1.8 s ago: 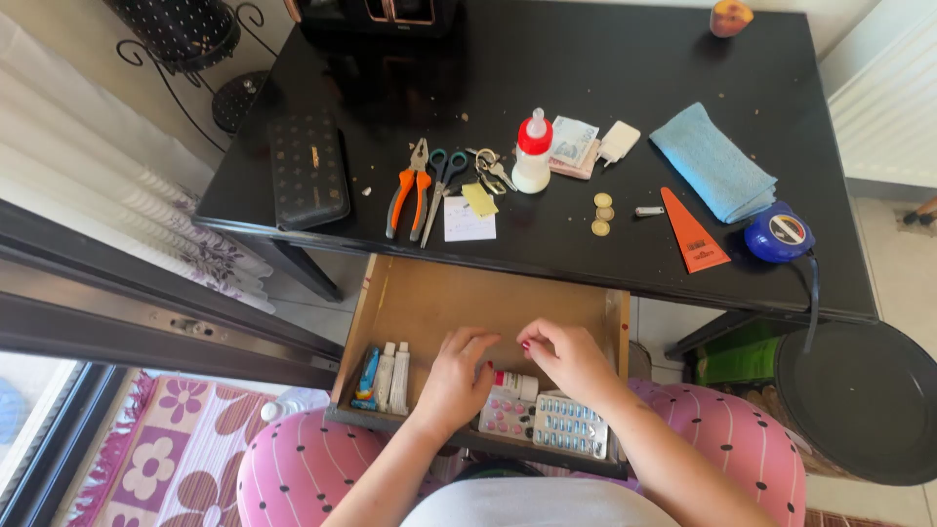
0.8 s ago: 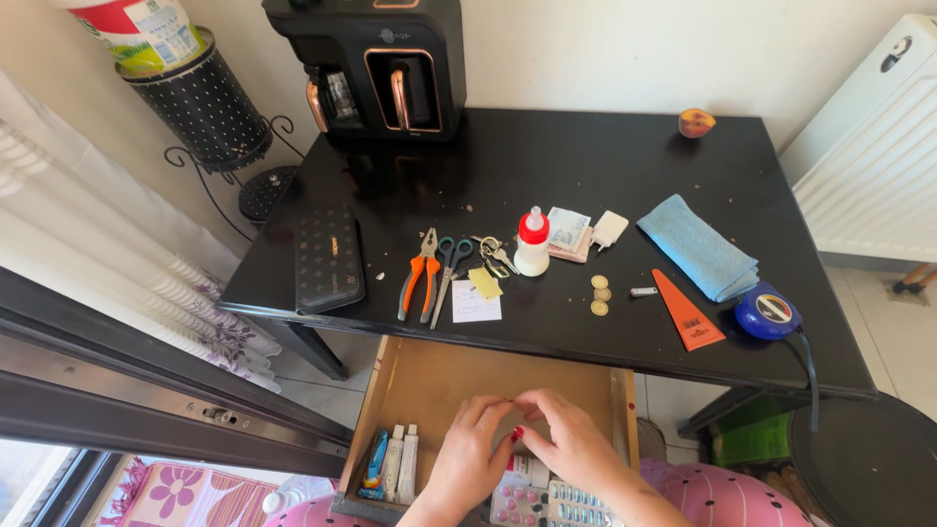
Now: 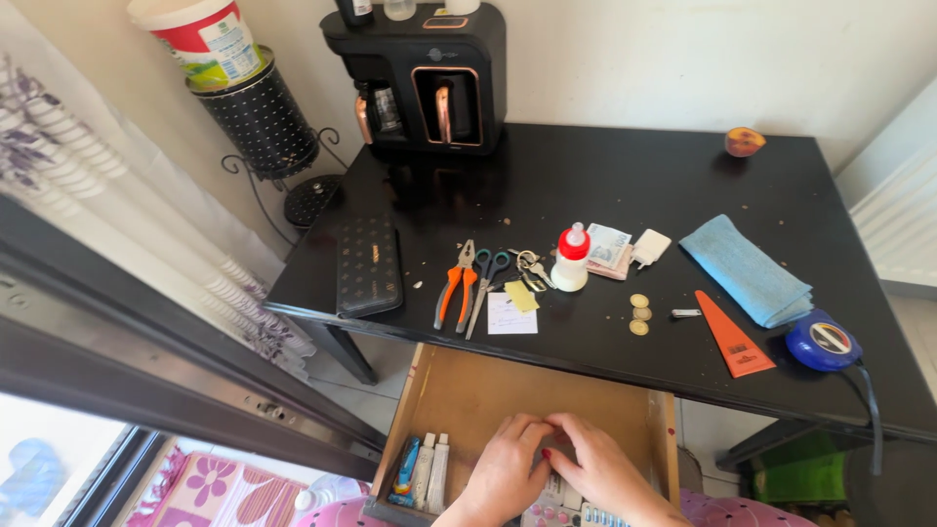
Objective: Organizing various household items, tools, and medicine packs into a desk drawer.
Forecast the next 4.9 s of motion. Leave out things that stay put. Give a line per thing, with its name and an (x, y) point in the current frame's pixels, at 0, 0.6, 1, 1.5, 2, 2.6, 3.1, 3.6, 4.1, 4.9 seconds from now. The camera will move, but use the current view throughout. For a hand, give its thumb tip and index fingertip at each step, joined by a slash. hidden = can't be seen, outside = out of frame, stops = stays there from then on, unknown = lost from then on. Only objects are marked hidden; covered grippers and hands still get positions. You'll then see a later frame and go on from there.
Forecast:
orange-handled pliers: (460, 280) (460, 280) (462, 278) (434, 289) (448, 426) (447, 380) (447, 370) (443, 363) (439, 369) (430, 381)
teal-handled scissors: (485, 283) (485, 283) (485, 283) (485, 283) (485, 283) (485, 283) (485, 283) (485, 283) (485, 283) (449, 280)
left hand: (541, 459)/(549, 430) (492, 371)/(493, 357) (474, 310)/(458, 307) (441, 308)/(437, 319) (442, 455)/(442, 462) (455, 412)/(442, 401) (451, 405)/(446, 389) (447, 396)/(441, 381) (462, 353)/(451, 346) (430, 311)/(432, 311)

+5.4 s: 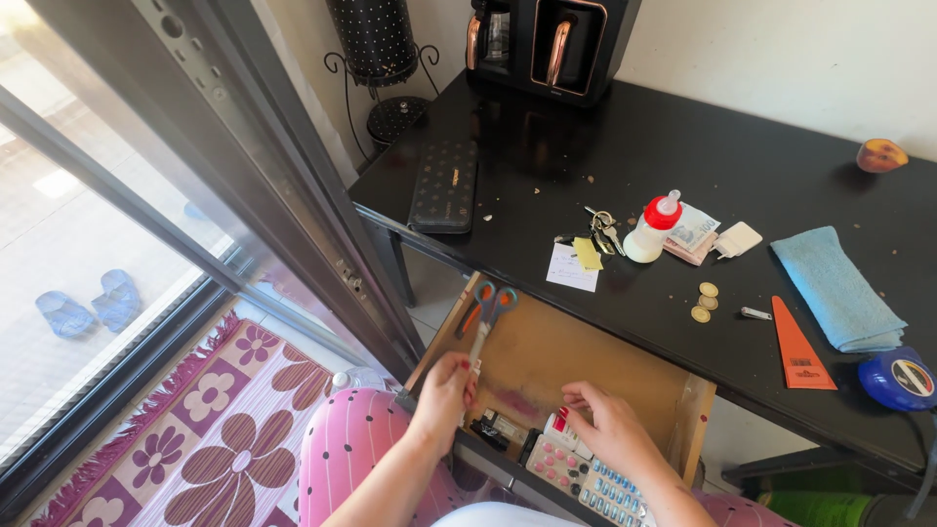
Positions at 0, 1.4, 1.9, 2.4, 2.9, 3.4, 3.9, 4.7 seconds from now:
teal-handled scissors: (485, 324) (484, 311) (483, 314) (485, 310) (491, 301) (495, 296) (500, 297) (509, 299)
left hand: (467, 367)/(476, 365) (472, 340)/(476, 324) (468, 344)/(469, 326) (478, 345)/(477, 324) (490, 352)/(491, 321) (503, 351)/(510, 319) (514, 320)/(511, 313) (521, 330)/(516, 314)

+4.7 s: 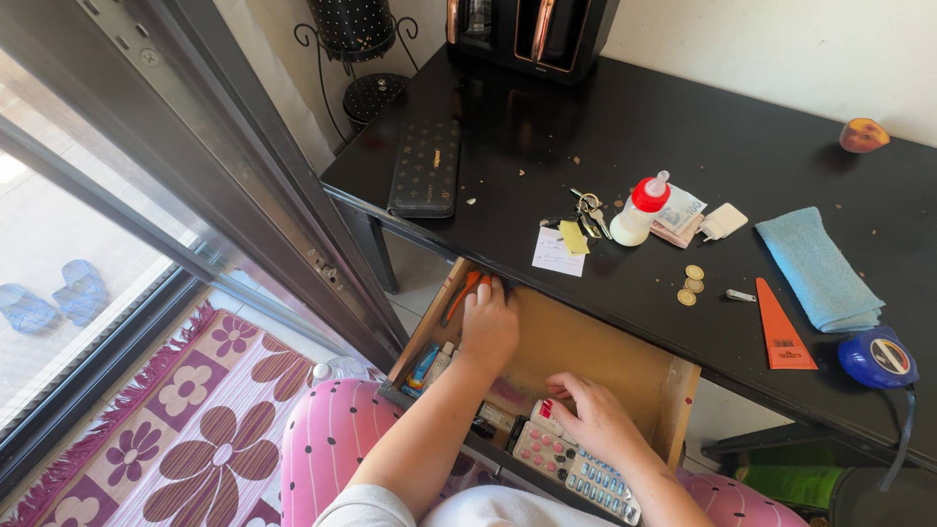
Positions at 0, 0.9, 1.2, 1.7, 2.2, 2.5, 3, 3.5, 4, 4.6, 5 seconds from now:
teal-handled scissors: (496, 283) (492, 301) stops
small silver nail clipper: (741, 296) (741, 296) (741, 296) (741, 296) (741, 296) (691, 316) (614, 348) (543, 376) (486, 379) (472, 388) (473, 393)
left hand: (509, 315)/(504, 298) (475, 343)/(490, 319) (511, 383)/(518, 363) (529, 388)/(537, 374) (529, 384)/(538, 371) (529, 379)/(535, 365) (486, 326)/(489, 323) (453, 308)/(457, 301) (456, 310)/(460, 304) (458, 311)/(462, 302) (468, 320)/(473, 310)
right hand: (553, 405)/(553, 384) (588, 384)/(586, 363) (591, 383)/(590, 366) (642, 383)/(647, 361) (734, 319)/(741, 299) (730, 320)/(739, 288) (697, 325)/(692, 307) (554, 377)/(550, 364) (497, 381)/(499, 376) (495, 384)/(490, 377) (487, 402)/(479, 380)

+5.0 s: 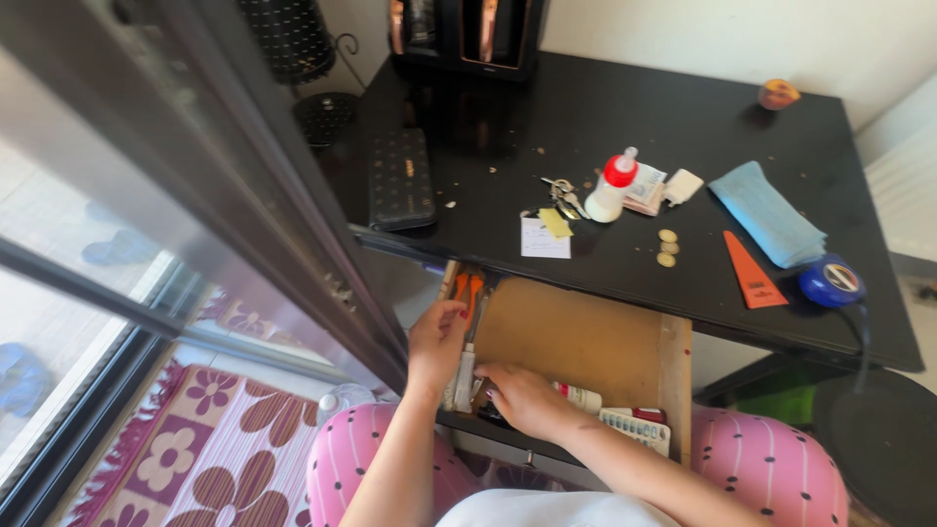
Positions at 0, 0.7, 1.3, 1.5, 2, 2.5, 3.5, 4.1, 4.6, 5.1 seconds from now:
gold coin: (668, 236) (668, 236) hidden hidden hidden (648, 245) hidden (689, 240) stops
gold coin: (669, 247) (669, 247) (663, 246) (660, 248) (654, 250) (648, 253) hidden (687, 247) stops
gold coin: (666, 259) (666, 259) (656, 257) (653, 257) (646, 258) (639, 259) hidden (676, 250) stops
bunch of keys: (565, 199) (565, 199) (565, 199) (565, 199) (565, 199) (565, 199) (565, 199) (565, 199) (565, 199) (553, 184)
left hand: (460, 317)/(462, 306) (490, 341)/(490, 320) (492, 336)/(494, 322) (492, 334)/(492, 321) (491, 333)/(493, 323) (491, 334)/(491, 324) (493, 333)/(493, 322) (512, 318)/(514, 305) (565, 219)/(568, 200) (553, 210)/(552, 206)
right hand: (492, 392)/(480, 373) (646, 291)/(647, 270) (657, 256)/(663, 233) (661, 258)/(658, 229) (655, 272)/(642, 246) (650, 264)/(649, 239) (672, 254)/(671, 241) (612, 268)/(613, 250) (603, 276)/(599, 255) (604, 273)/(603, 255)

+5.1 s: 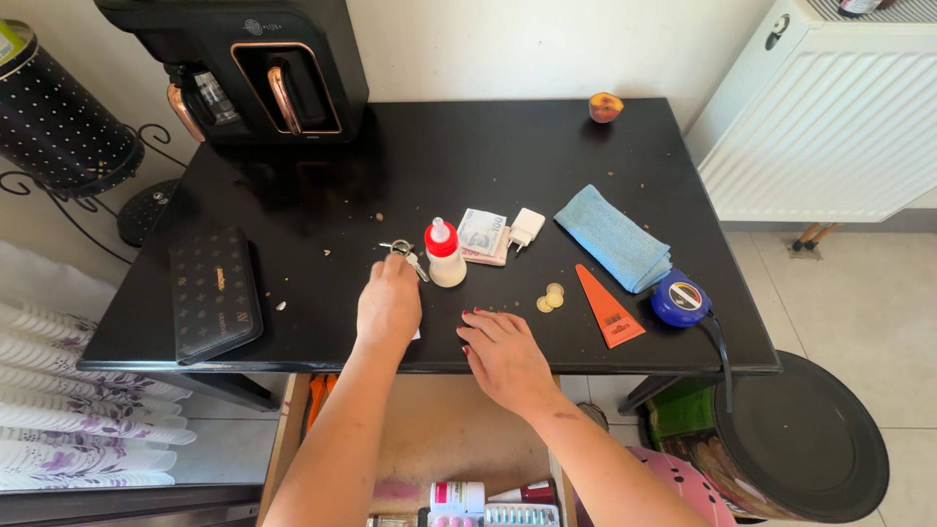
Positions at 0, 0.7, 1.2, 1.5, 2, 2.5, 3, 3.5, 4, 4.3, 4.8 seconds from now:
bunch of keys: (406, 258) (361, 257) (404, 420) (396, 438) (388, 446) (371, 486) (374, 483) (374, 509) (368, 525) outside hidden
left hand: (412, 284)/(410, 280) (335, 246)/(342, 247) (381, 401)/(395, 395) (373, 413)/(387, 408) (370, 445)/(376, 439) (415, 481)/(409, 446) (389, 474)/(396, 448) (381, 481)/(387, 465) (375, 470)/(373, 455) (398, 478)/(399, 469) (403, 474)/(406, 463)
right hand: (470, 349)/(463, 331) (470, 346)/(464, 329) (456, 384)/(429, 371) (438, 423)/(421, 427) (437, 424)/(433, 418) (420, 442)/(416, 445) (429, 449)/(429, 447) (425, 471)/(420, 466) (435, 464)/(430, 453) (451, 431)/(443, 417) (648, 299)/(666, 279)

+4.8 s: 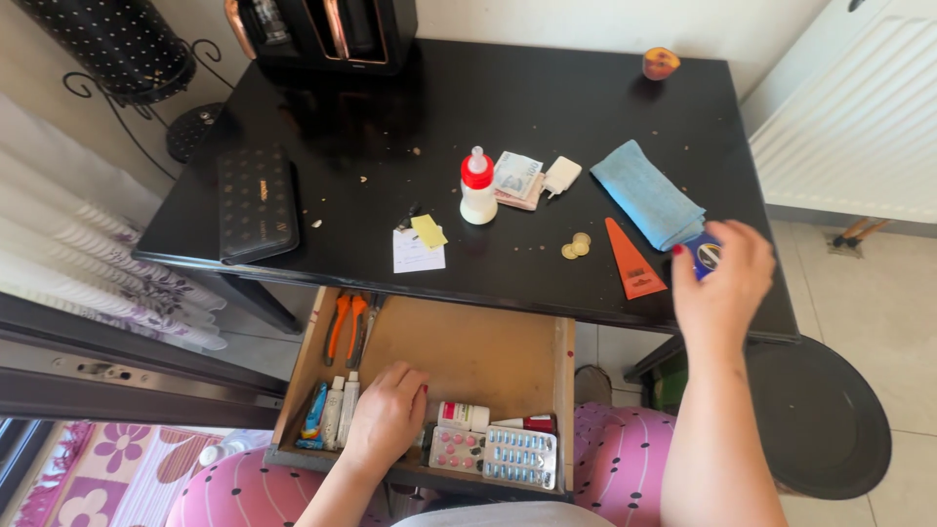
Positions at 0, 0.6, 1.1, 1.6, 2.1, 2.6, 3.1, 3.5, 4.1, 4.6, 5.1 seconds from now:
blue tape measure: (704, 256) (704, 256) (691, 245) (499, 305) (461, 339) (452, 361) (433, 345) (400, 303) (398, 303) (401, 308) (404, 309)
left hand: (419, 391)/(423, 381) (421, 389)/(424, 378) (420, 389)/(423, 378) (440, 394)/(442, 374) (444, 392)/(459, 367) (433, 359)/(446, 355) (427, 349)/(417, 335) (404, 309)/(383, 308) (404, 314)/(378, 311) (416, 326)/(379, 304) (422, 315)/(378, 301)
right hand: (680, 253)/(703, 233) (674, 265)/(738, 240) (656, 253)/(722, 224) (500, 334)/(510, 272) (457, 370)/(466, 300) (456, 396)/(441, 333) (453, 385)/(443, 325) (461, 378)/(454, 325) (464, 381)/(455, 338) stops

